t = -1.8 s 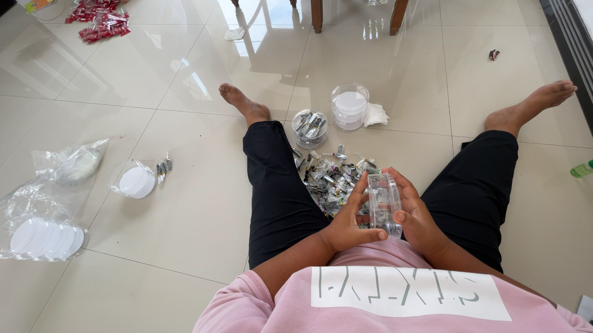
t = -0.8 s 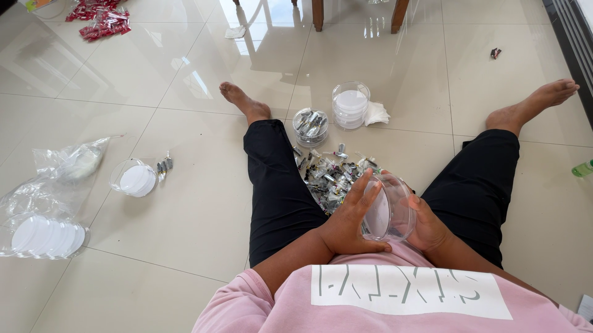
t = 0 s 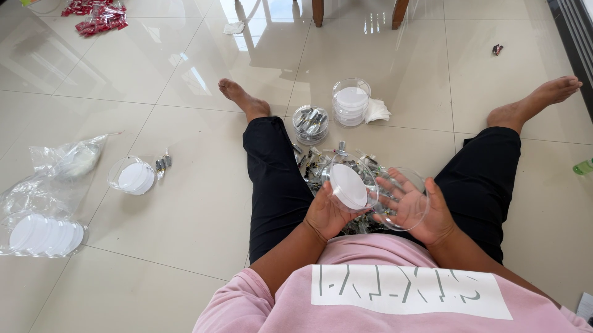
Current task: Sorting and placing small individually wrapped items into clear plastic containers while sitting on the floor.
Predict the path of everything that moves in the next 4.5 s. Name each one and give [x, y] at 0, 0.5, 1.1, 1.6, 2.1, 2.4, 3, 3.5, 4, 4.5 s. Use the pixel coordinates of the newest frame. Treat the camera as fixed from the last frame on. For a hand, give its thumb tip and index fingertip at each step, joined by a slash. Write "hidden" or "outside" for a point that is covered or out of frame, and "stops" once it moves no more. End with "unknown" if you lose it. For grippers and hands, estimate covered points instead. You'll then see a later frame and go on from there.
clear round container with white liner: [349, 185] [347, 186] [351, 188] [352, 190] [333, 182] [336, 166] [345, 171] [353, 174] [395, 135] [385, 142]
clear round plastic lid: [400, 199] [444, 220] [454, 203] [478, 178] [441, 129] [424, 131] [425, 142] stops
left hand: [325, 178]/[356, 176] [319, 181]/[351, 177] [315, 180]/[349, 177] [323, 187]/[351, 180] [315, 176]/[328, 177] [320, 158]/[325, 161] [329, 163]/[329, 162] [334, 169]/[332, 164] [339, 172]/[337, 165] [344, 176]/[346, 170]
right hand: [433, 176]/[389, 170] [428, 233]/[441, 199] [436, 212]/[457, 183] [476, 168]/[482, 153] [476, 120]/[456, 118] [432, 134]/[435, 125] [419, 133]/[431, 117] [370, 168]/[365, 155] [406, 140]/[418, 129] [400, 144]/[408, 135]

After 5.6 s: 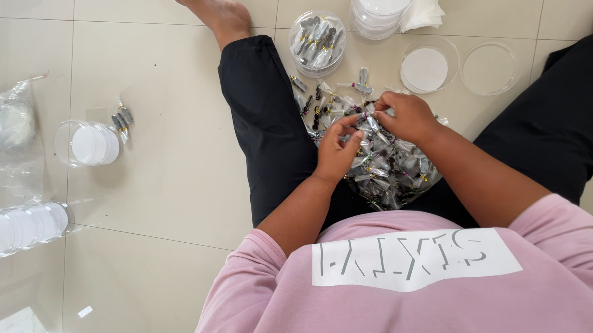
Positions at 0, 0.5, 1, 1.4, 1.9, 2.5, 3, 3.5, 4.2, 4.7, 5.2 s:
small wrapped packet with purple tie: [369, 114] [388, 164] [394, 197] [390, 193] [394, 181] [384, 165] [389, 169] [386, 173] [387, 178] [387, 178] [388, 170]
left hand: [361, 133]/[358, 118] [385, 176]/[386, 166] [395, 203]/[393, 190] [389, 201]/[385, 188] [393, 189]/[392, 179] [381, 169]/[384, 158] [383, 175]/[385, 165] [385, 172]/[383, 165] [386, 176]/[385, 169] [388, 186]/[388, 180] [381, 170]/[375, 167]
right hand: [375, 114]/[379, 110] [390, 175]/[394, 140] [398, 208]/[395, 198] [392, 198]/[391, 197] [397, 181]/[397, 185] [389, 171]/[388, 167] [395, 173]/[395, 174] [393, 176]/[393, 175] [395, 180]/[394, 179] [394, 176]/[394, 180] [402, 172]/[399, 174]

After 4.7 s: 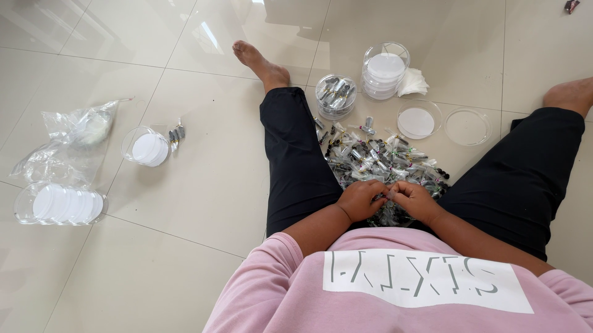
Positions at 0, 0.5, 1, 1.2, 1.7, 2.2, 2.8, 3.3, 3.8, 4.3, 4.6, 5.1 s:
small wrapped packet with purple tie: [385, 194] [387, 187] [386, 192] [386, 193] [389, 191] [391, 190] [391, 191] [388, 186] [383, 180] [388, 188] [387, 190] [384, 194]
left hand: [386, 200]/[386, 194] [380, 185]/[376, 184] [386, 202]/[380, 194] [384, 204]/[382, 193] [388, 200]/[384, 193] [387, 197]/[386, 193] [390, 198]/[389, 192] [387, 194]/[385, 188] [381, 183]/[380, 183] [387, 190]/[387, 189] stops
right hand: [392, 194]/[392, 198] [398, 189]/[396, 191] [392, 195]/[390, 197] [392, 194]/[391, 192] [392, 192]/[393, 193] [390, 192]/[390, 192] [392, 193]/[392, 193] [391, 191]/[392, 189] [387, 196]/[382, 190] [394, 186]/[396, 187] [391, 187]/[396, 182] [388, 190]/[391, 179]

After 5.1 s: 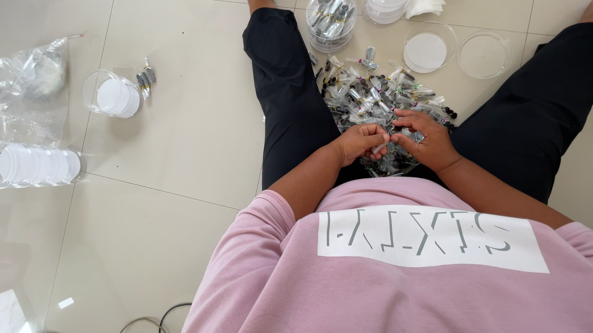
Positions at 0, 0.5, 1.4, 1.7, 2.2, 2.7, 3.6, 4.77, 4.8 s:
small wrapped packet with purple tie: [385, 140] [387, 140] [388, 146] [388, 144] [387, 137] [388, 136] [441, 55] [424, 60] [424, 60]
left hand: [388, 138]/[388, 138] [387, 147]/[388, 146] [389, 151]/[389, 149] [389, 149]/[389, 149] [386, 140]/[387, 143] [385, 136]/[386, 138] [373, 123]/[375, 115] stops
right hand: [391, 136]/[394, 122] [392, 145]/[396, 136] [392, 150]/[395, 145] [392, 148]/[395, 144] [394, 140]/[394, 138] [396, 139]/[396, 137] [453, 55]/[453, 59] [408, 110]/[410, 104] [406, 113]/[409, 107]

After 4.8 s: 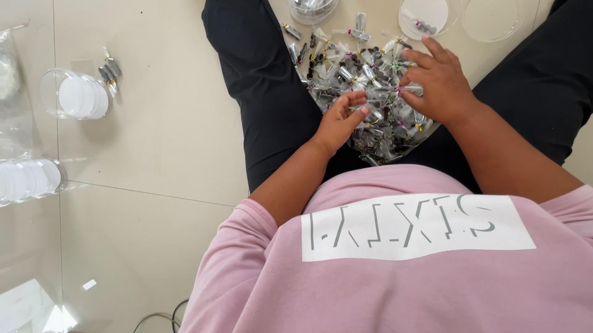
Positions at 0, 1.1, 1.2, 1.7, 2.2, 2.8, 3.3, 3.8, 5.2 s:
small wrapped packet with pink tie: [408, 89] [382, 142] [382, 142] [397, 130] [419, 143] [409, 140] [404, 138] [405, 143] [403, 144]
left hand: [366, 110]/[365, 94] [381, 145]/[379, 137] [380, 144]/[379, 138] [394, 140]/[393, 133] [420, 152]/[414, 143] [404, 146]/[402, 135] [398, 143]/[403, 139] [402, 152]/[404, 150] [398, 144]/[402, 142]
right hand: [402, 95]/[405, 87] [387, 148]/[377, 143] [386, 149]/[377, 139] [402, 140]/[406, 134] [429, 148]/[430, 140] [411, 148]/[411, 146] [403, 151]/[404, 150] [408, 146]/[409, 146] [405, 150]/[408, 147]

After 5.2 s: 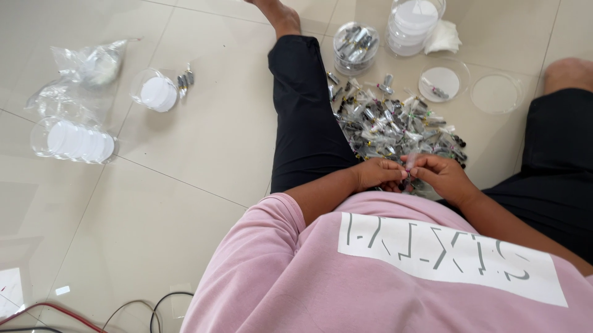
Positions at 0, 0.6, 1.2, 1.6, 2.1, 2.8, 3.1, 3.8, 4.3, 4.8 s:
small wrapped packet with pink tie: [409, 170] [406, 162] [415, 163] [408, 153] [409, 161] [407, 168] [404, 172] [404, 175] [403, 167] [408, 165]
left hand: [405, 175]/[409, 174] [405, 168]/[405, 167] [411, 175]/[409, 171] [403, 165]/[404, 164] [406, 172]/[410, 165] [404, 177]/[410, 169] [403, 180]/[408, 172] [401, 173]/[401, 175] [400, 173]/[400, 171] [402, 167]/[404, 166]
right hand: [408, 167]/[411, 165] [412, 167]/[413, 162] [415, 165]/[415, 169] [417, 161]/[417, 152] [415, 162]/[410, 159] [409, 165]/[409, 170] [406, 169]/[408, 172] [409, 171]/[411, 172] [411, 173]/[408, 173] [410, 170]/[411, 165]

